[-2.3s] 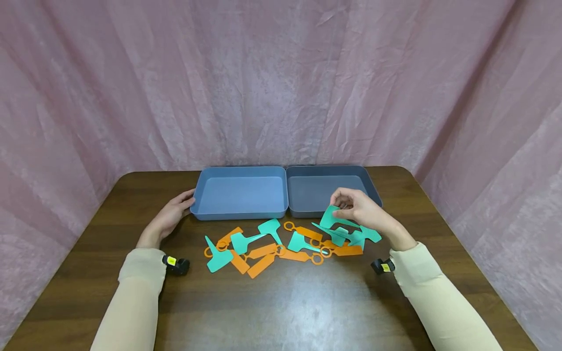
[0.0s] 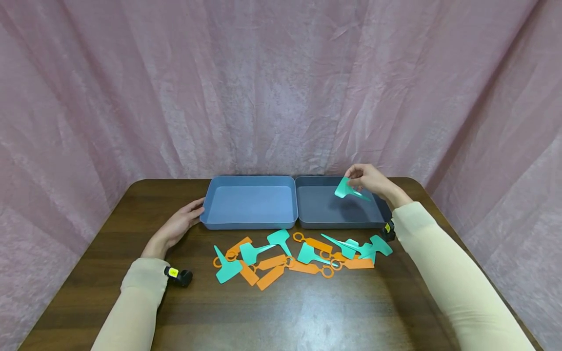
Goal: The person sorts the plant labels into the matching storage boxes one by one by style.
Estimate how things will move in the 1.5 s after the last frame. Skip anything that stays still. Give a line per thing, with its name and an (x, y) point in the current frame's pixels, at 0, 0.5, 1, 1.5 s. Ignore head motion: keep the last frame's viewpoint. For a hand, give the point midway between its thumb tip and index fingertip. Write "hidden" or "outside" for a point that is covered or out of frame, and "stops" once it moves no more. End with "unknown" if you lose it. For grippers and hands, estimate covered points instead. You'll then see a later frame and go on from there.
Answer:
teal T-shaped plant label: (345, 188) (344, 190) (333, 197) (333, 197)
right hand: (342, 180) (340, 182) (338, 182) (335, 197)

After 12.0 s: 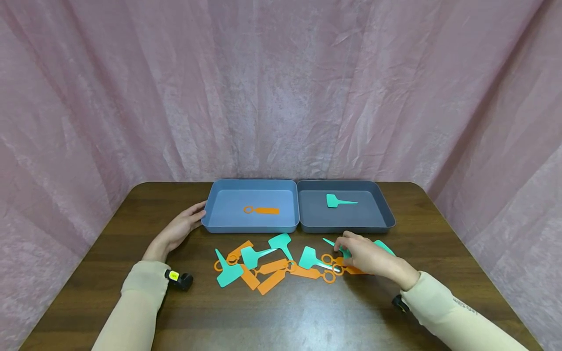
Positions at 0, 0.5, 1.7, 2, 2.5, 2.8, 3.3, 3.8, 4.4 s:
teal T-shaped plant label: (345, 252) (346, 251) (349, 243) (348, 239) (351, 224) (355, 206) (352, 190) (352, 186) (345, 186)
right hand: (336, 257) (341, 253) (341, 241) (341, 236) (344, 221) (346, 204) (345, 189) (342, 185) (336, 185)

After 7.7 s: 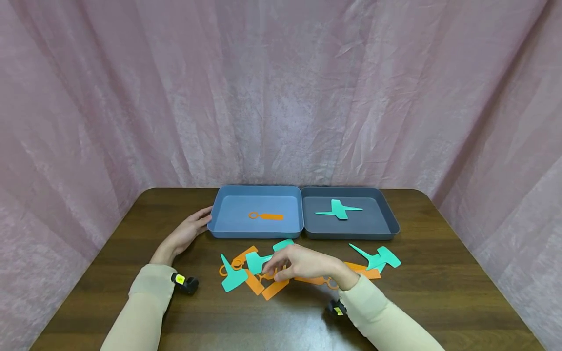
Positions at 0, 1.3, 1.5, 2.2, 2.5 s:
orange ring-top plant tag: (276, 288) (277, 290) (278, 289) (283, 266) (283, 259)
right hand: (267, 274) (275, 287) (275, 286) (278, 264) (277, 257)

